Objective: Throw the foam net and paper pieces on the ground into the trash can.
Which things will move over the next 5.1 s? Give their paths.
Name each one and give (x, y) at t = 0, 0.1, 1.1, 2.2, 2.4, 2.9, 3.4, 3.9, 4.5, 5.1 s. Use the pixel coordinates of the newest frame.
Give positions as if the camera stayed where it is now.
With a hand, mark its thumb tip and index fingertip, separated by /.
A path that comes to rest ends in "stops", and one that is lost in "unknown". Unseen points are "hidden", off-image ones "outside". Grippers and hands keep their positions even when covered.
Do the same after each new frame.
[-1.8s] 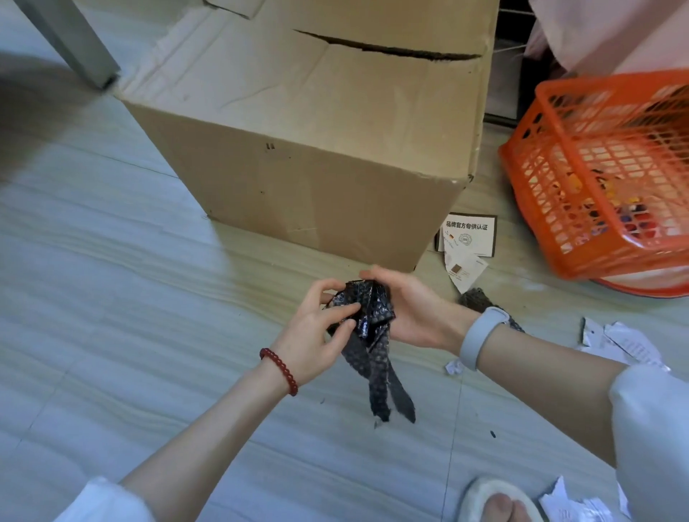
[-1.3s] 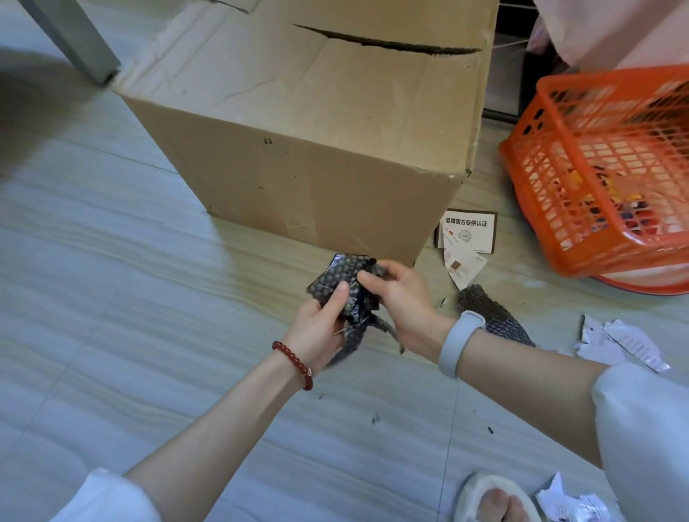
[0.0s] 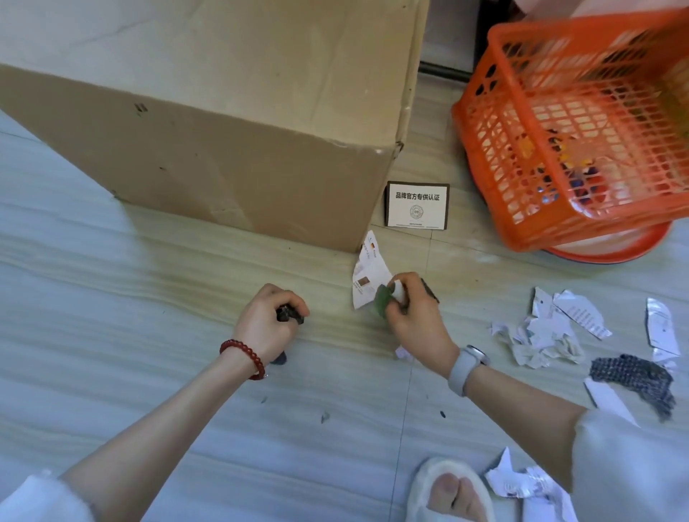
large torn black bubble wrap: (287, 315) (298, 309) (304, 304) (398, 216) (386, 230) (372, 233) (356, 264) (338, 293) (349, 407) hidden
white card with black border: (417, 206) (417, 206) (417, 206) (423, 212) (416, 235) (427, 246) (434, 284) (419, 306) (405, 300) hidden
triangular white paper scrap: (368, 273) (368, 273) (420, 263) (503, 250) (496, 251) (474, 263) (475, 293) (453, 322) (442, 315) hidden
small dark bubble wrap piece: (388, 299) (401, 321) (478, 336) (551, 326) (531, 344) (523, 349) (513, 338) (562, 335) (580, 360) hidden
bunch of torn white paper: (549, 328) (549, 328) (549, 328) (583, 297) (547, 310) (515, 331) (499, 339) (536, 335) (563, 329) hidden
left hand: (287, 319)/(309, 314) (298, 308)/(324, 300) (362, 307)/(380, 286) (439, 278)/(448, 221) (433, 270)/(434, 230) (423, 283)/(420, 232) (422, 290)/(417, 268) (411, 314)/(401, 294) (395, 307)/(376, 292) unknown
right hand: (393, 301)/(388, 287) (424, 298)/(415, 270) (482, 336)/(464, 313) (509, 323)/(521, 298) (478, 358)/(499, 317) (483, 359)/(504, 336) (500, 341)/(499, 330) (533, 324)/(531, 313) (553, 336)/(557, 347) unknown

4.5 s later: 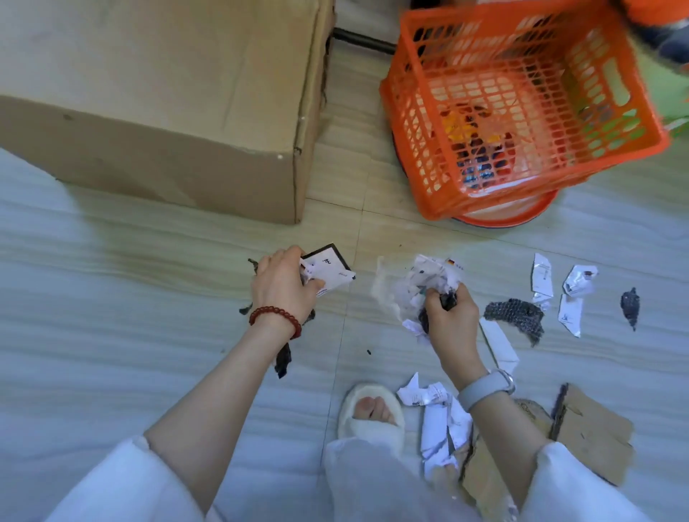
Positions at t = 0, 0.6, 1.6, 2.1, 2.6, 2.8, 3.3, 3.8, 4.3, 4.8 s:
large torn black bubble wrap: (282, 350) hidden outside outside outside outside outside outside hidden hidden
white card with black border: (325, 267) hidden outside outside outside outside outside outside hidden hidden
bunch of torn white paper: (422, 285) hidden outside outside outside outside outside outside outside outside

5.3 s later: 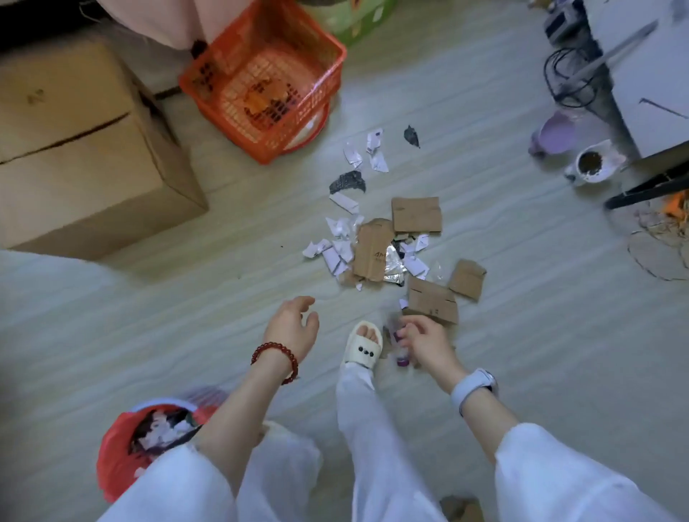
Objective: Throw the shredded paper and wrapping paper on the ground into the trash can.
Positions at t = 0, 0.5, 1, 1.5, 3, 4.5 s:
torn cardboard printed AM: (372, 250) (372, 250) (373, 250) (406, 246) stops
clear plastic bag with white paper scraps: hidden (347, 236) (347, 231) (349, 241) (325, 234) (311, 243)
folded white paper piece: hidden (332, 261) (332, 261) (332, 261) (332, 261) (354, 255)
crumpled brown tape scrap: hidden hidden (347, 266) (347, 266) (347, 266) (361, 273)
left hand: (313, 310)/(313, 299) (338, 261)/(335, 248) (347, 253)/(352, 227) (330, 244)/(329, 240) (326, 236)/(324, 232) (300, 245)/(310, 229)
right hand: (408, 325)/(398, 321) (389, 273)/(387, 272) (362, 251)/(363, 253) (355, 254)/(360, 237) (354, 242)/(352, 238) (358, 256)/(351, 251)

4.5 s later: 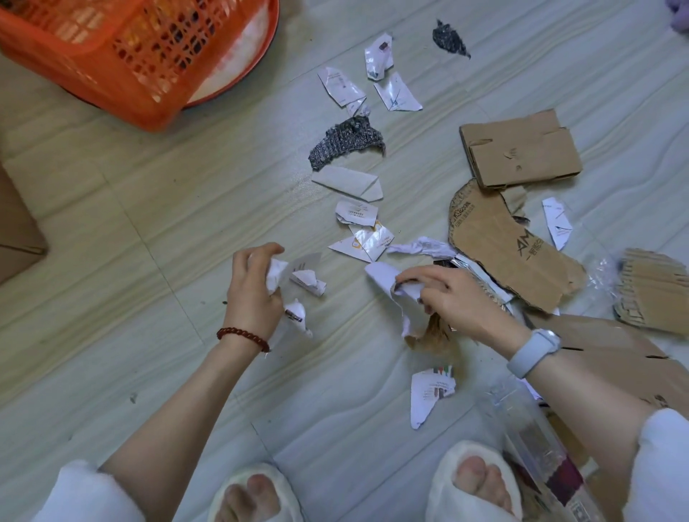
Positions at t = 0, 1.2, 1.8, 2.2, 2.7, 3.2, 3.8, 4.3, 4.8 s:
clear plastic bag with white paper scraps: (289, 282) (337, 289) (348, 299) (411, 365) (425, 365) (376, 324) (355, 386) (352, 397) (354, 337)
folded white paper piece: (396, 291) (387, 389) (391, 325) (491, 250) (487, 267) (427, 282) (421, 274) (414, 293) (444, 281)
crumpled brown tape scrap: (433, 334) (410, 340) (417, 339) (433, 332) (423, 326) (366, 312) (362, 353) (355, 370) hidden
silver and black foil wrapper: (468, 292) (468, 292) (468, 292) (468, 292) (468, 292) (485, 290) (485, 295) (480, 300) hidden
left hand: (262, 290)/(280, 248) (312, 296)/(334, 261) (336, 303)/(347, 280) (398, 381)/(417, 332) (390, 374)/(419, 332) (349, 326)/(370, 304) (348, 376)/(356, 360) (334, 388)/(356, 376) (337, 334)/(352, 315)
right hand: (415, 290)/(390, 282) (413, 396)/(385, 371) (419, 339)/(396, 300) (496, 280)/(491, 225) (503, 299)/(486, 251) (437, 309)/(431, 264) (418, 299)/(430, 269) (410, 312)/(432, 290) (470, 293)/(447, 270)

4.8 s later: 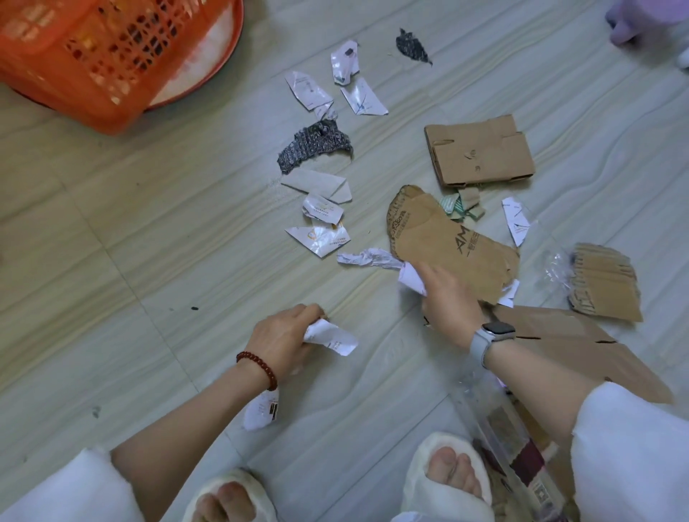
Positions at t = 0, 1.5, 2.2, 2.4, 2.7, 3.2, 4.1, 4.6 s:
clear plastic bag with white paper scraps: (326, 337) hidden hidden outside outside outside stops
folded white paper piece: (412, 279) hidden outside outside outside hidden hidden hidden

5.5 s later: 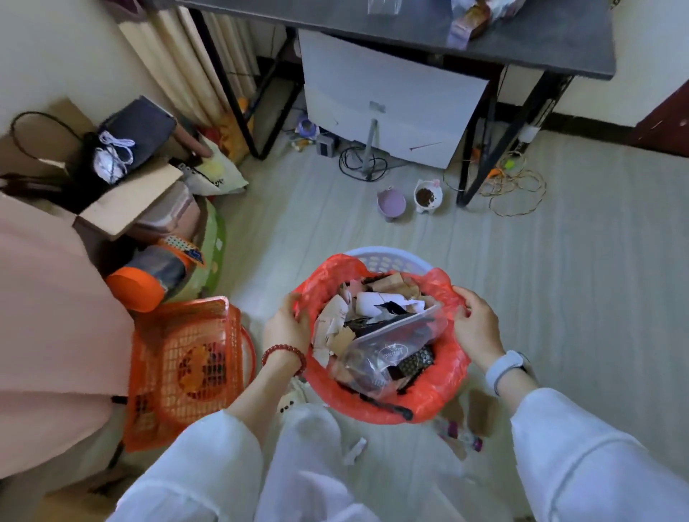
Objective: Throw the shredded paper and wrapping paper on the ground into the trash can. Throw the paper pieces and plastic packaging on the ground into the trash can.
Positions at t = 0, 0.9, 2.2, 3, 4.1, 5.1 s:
trash can with red liner: (380, 334) (349, 259) (351, 249) stops
glossy white wrapper scraps: (303, 320) (303, 320) (313, 327) (342, 251) hidden hidden
brown scrap with green-striped tape: (376, 343) (376, 343) (373, 341) (368, 258) hidden (345, 277)
curved black bubble wrap piece: (306, 360) (306, 360) (306, 360) hidden (309, 361) (342, 253)
folded white paper strip: (319, 377) (319, 377) (319, 377) hidden (321, 372) (347, 265)
left hand: (301, 302)/(296, 290) (310, 246)/(313, 242) (311, 333)/(310, 328) (337, 254)/(336, 252) (308, 363)/(313, 347) (342, 257)/(339, 242)
right hand: (456, 306)/(449, 287) (378, 253)/(377, 242) (373, 344)/(374, 336) (367, 265)/(365, 257) (343, 377)/(330, 370) (352, 261)/(357, 249)

